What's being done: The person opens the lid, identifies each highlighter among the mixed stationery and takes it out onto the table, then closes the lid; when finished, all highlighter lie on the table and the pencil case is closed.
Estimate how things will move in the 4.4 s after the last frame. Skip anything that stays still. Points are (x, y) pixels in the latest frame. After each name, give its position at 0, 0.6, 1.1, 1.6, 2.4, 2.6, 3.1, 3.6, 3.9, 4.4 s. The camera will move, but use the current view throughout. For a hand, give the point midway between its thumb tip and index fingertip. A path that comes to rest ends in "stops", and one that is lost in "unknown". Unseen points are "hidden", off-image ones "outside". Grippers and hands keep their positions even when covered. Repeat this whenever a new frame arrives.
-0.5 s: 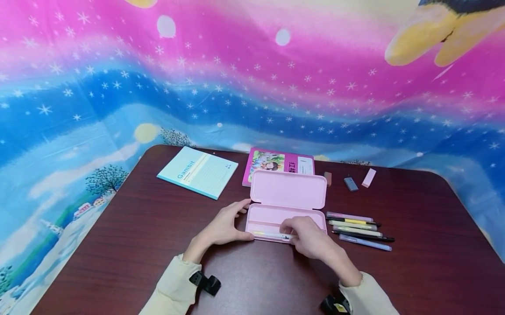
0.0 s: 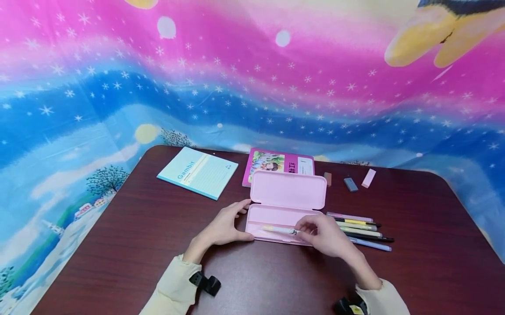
white and pale yellow highlighter: (284, 230) (309, 215) (346, 223) (361, 246) (362, 246) (362, 245) (361, 246) (366, 246) stops
right hand: (292, 233) (323, 220) (360, 226) (377, 247) (376, 247) (376, 247) (377, 247) (364, 224) (343, 210) (325, 189)

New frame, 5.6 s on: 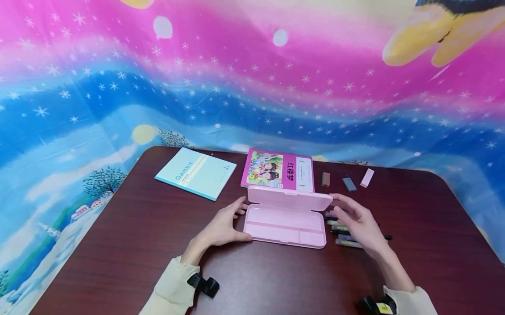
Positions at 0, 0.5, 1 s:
right hand: (327, 202) (318, 226) unknown

